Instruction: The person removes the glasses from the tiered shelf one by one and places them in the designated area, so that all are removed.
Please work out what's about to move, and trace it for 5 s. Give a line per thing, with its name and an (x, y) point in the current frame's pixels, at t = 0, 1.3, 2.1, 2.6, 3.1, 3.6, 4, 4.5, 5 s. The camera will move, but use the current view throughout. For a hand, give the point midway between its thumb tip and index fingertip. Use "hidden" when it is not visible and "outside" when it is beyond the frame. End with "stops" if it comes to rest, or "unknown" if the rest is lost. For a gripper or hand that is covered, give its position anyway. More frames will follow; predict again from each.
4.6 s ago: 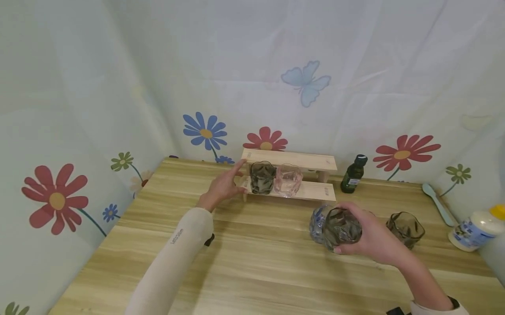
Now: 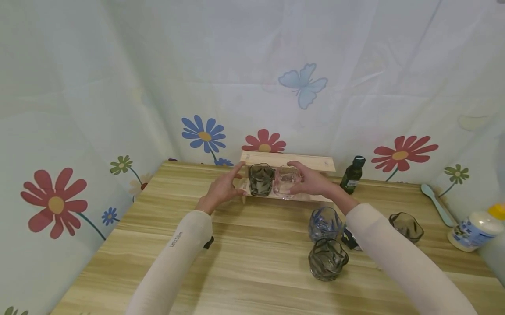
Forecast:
pink glass: (286, 182) (286, 182) (297, 182) (313, 191) (331, 199) (347, 207) (362, 220) (373, 239) (373, 254)
right hand: (281, 175) (276, 177) (287, 177) (302, 184) (319, 191) (332, 201) (347, 213) (357, 231) (356, 248)

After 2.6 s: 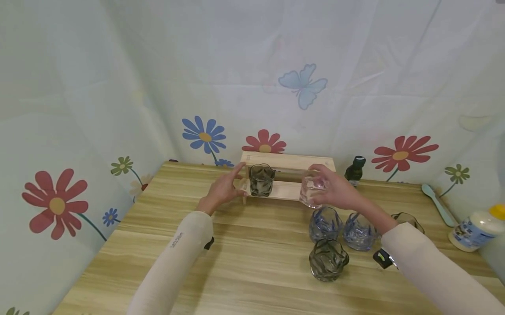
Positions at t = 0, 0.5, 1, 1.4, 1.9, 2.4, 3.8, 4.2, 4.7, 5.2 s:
pink glass: (313, 191) (332, 199) (347, 207) (362, 220) (372, 239) (372, 254) (365, 261) (365, 262) (366, 262) (361, 266)
right hand: (302, 185) (320, 192) (333, 201) (347, 213) (357, 231) (356, 248) (352, 256) (352, 256) (357, 252) (374, 231)

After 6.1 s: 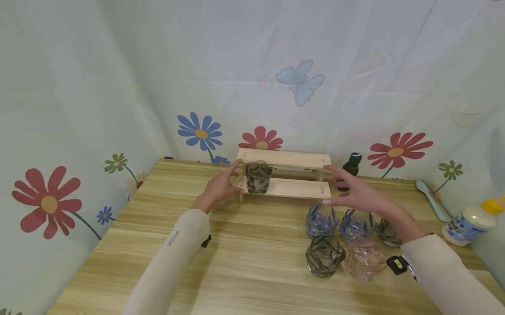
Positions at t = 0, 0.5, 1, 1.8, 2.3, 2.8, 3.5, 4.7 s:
smoky gray glass: (258, 177) (258, 177) (258, 177) (258, 177) (258, 177) (257, 177) (261, 176) (313, 180)
right hand: (318, 182) (284, 175) (267, 171) (253, 171) (248, 172) (248, 174) (252, 172) (302, 175)

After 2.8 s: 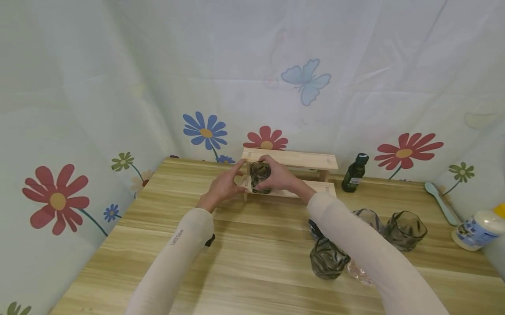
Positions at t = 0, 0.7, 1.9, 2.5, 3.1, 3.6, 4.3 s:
smoky gray glass: (261, 177) (266, 176) (318, 180) (358, 199) (413, 228) (426, 249) (413, 260)
right hand: (252, 174) (257, 172) (307, 175) (345, 191) (394, 219) (410, 236) (399, 250)

